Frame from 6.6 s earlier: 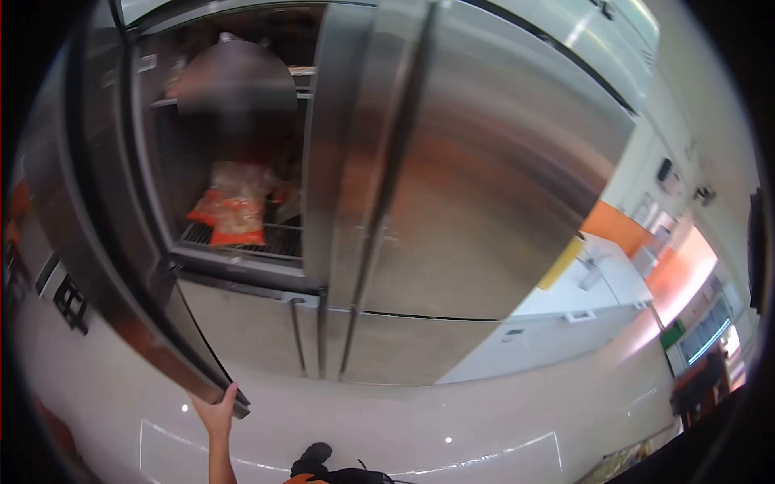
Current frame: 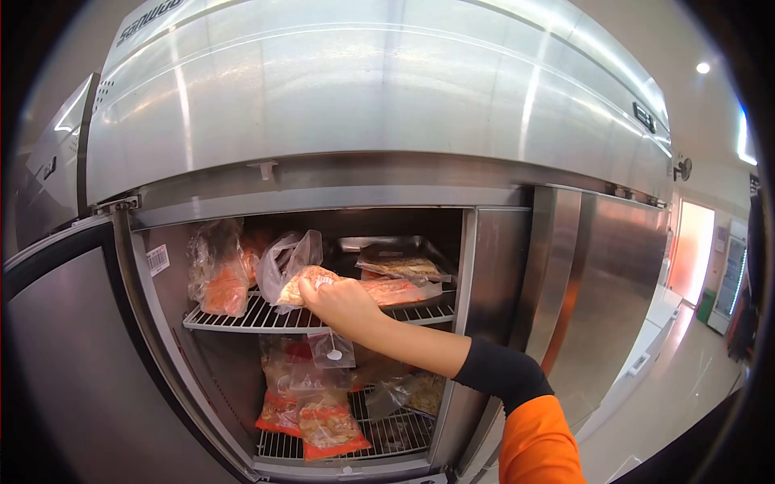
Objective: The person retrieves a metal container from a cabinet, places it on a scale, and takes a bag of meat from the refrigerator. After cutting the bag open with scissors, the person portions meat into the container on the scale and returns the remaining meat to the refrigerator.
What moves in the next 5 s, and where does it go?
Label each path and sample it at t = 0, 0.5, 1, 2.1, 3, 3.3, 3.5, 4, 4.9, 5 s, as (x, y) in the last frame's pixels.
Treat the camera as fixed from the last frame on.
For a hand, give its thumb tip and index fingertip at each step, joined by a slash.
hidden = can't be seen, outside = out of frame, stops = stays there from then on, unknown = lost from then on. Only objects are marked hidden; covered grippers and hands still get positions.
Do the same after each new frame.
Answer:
stainless steel refrigerator door: (91, 369) (91, 369) (91, 369) outside (132, 330) (132, 330) (132, 330) (132, 330) hidden hidden

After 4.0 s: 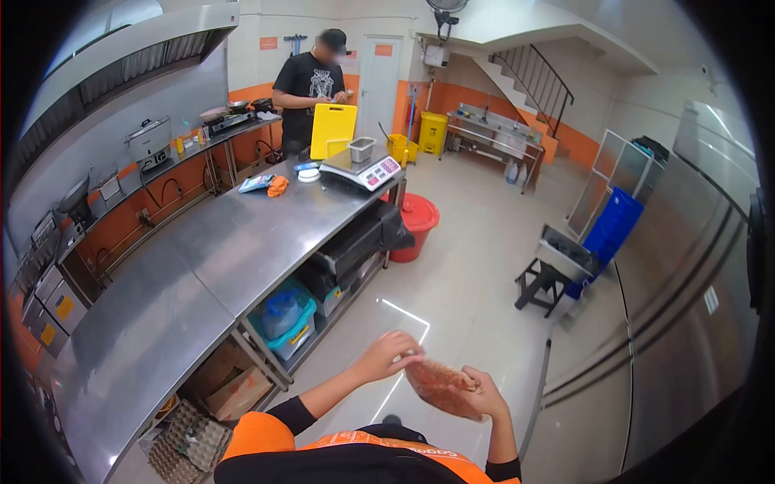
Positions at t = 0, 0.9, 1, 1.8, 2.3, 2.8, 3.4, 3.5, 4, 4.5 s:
clear plastic bag of meat: (442, 387) (379, 159) (375, 153) (360, 161) (357, 164) stops
left hand: (420, 362)/(421, 352) (371, 156)/(370, 155) (366, 151)/(365, 150) (355, 156)/(353, 157) (351, 158)/(349, 158) (351, 156)/(349, 156) (349, 158)/(348, 160) stops
right hand: (449, 388)/(461, 387) (390, 155)/(391, 154) (384, 149)/(385, 148) (358, 156)/(358, 155) (355, 158)/(354, 159) stops

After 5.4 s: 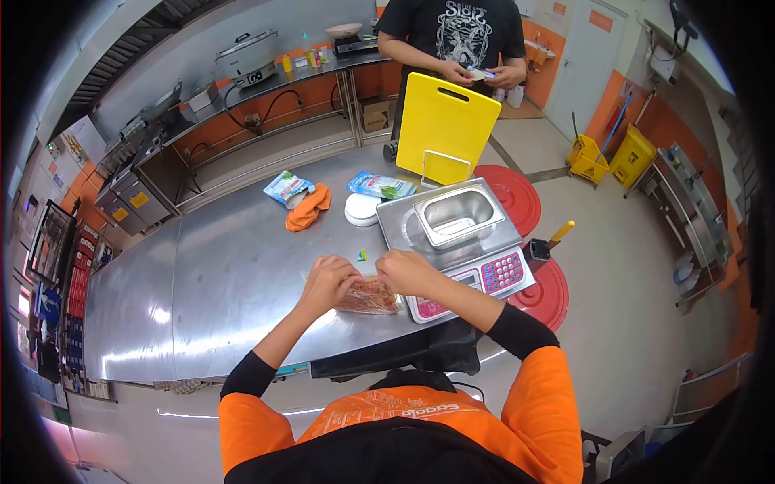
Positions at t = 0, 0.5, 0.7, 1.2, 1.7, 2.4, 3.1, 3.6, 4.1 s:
clear plastic bag of meat: (367, 295) (387, 290) (402, 283) (404, 283) (406, 287) (392, 293) (397, 287) (393, 285) (332, 305)
black-handled kitchen scissors: hidden hidden hidden hidden hidden hidden (471, 86) (571, 149) (429, 328)
left hand: (358, 280)/(355, 279) (366, 280)/(364, 278) (393, 284)/(396, 281) (391, 291)/(391, 291) (388, 293)/(390, 289) (374, 295)/(369, 297) (379, 291)/(378, 292) (385, 278)/(383, 280) (340, 279)/(327, 278)
right hand: (382, 278)/(386, 274) (484, 309)/(484, 306) (557, 262)/(555, 269) (549, 247)/(549, 253) (538, 258)/(537, 264) (505, 106)/(497, 110) (467, 77)/(468, 80) (600, 138)/(588, 155) (446, 335)/(444, 346)

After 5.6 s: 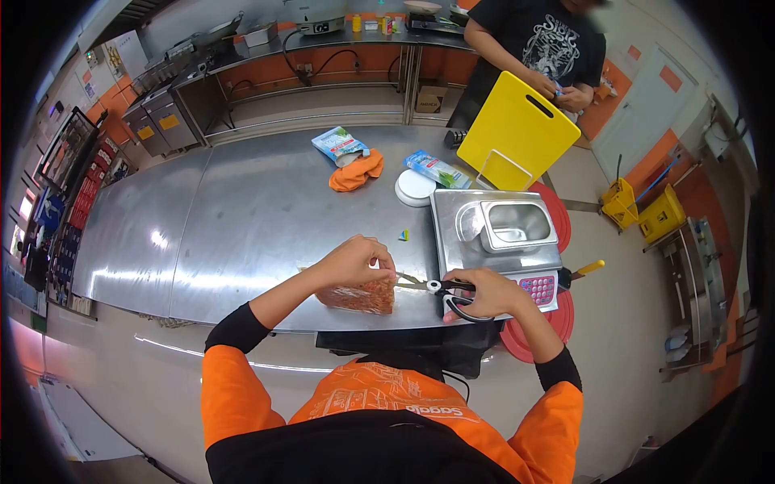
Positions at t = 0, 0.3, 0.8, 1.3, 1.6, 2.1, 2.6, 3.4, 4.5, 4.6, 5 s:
black-handled kitchen scissors: (441, 289) (430, 285) (423, 285) (415, 285) (412, 286) (409, 283) (411, 283) (413, 282) (441, 288) stops
right hand: (450, 322)/(450, 285) (440, 314)/(439, 280) (429, 313)/(436, 285) (422, 316)/(431, 284) (417, 316)/(427, 287) (413, 316)/(422, 280) (414, 315)/(426, 282) (415, 311)/(431, 283) (441, 321)/(454, 286) (440, 322)/(452, 286) (439, 319)/(446, 285)

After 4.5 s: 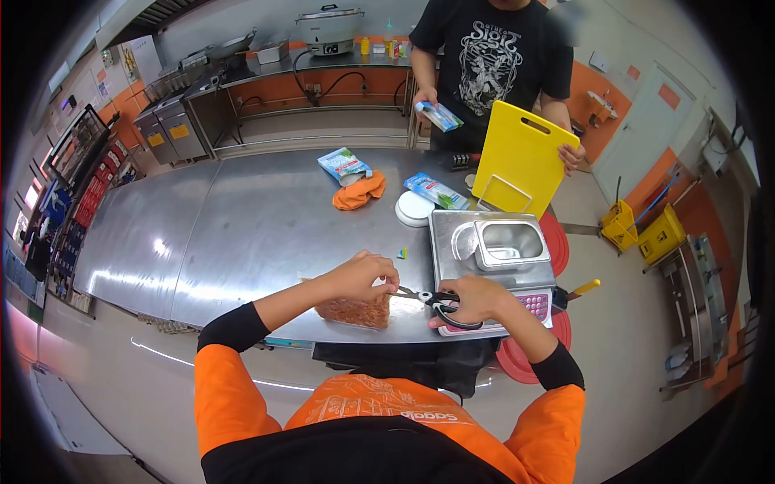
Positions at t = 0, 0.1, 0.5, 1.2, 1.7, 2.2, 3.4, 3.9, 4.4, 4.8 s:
black-handled kitchen scissors: (434, 300) (432, 301) (429, 300) (423, 300) (411, 294) (404, 290) stops
left hand: (393, 290)/(392, 290) (394, 291)/(393, 290) (394, 291)/(393, 290) (392, 293)/(391, 292) (383, 285)/(384, 282) (383, 281)/(383, 278) (372, 291)/(364, 283) (376, 291)/(366, 283) stops
right hand: (432, 330)/(447, 299) (432, 331)/(445, 299) (431, 328)/(439, 298) (422, 326)/(430, 302) (410, 321)/(420, 295) (402, 318)/(416, 294) (403, 321)/(416, 292) (403, 318)/(412, 289) (397, 319)/(406, 291) (394, 319)/(408, 292)

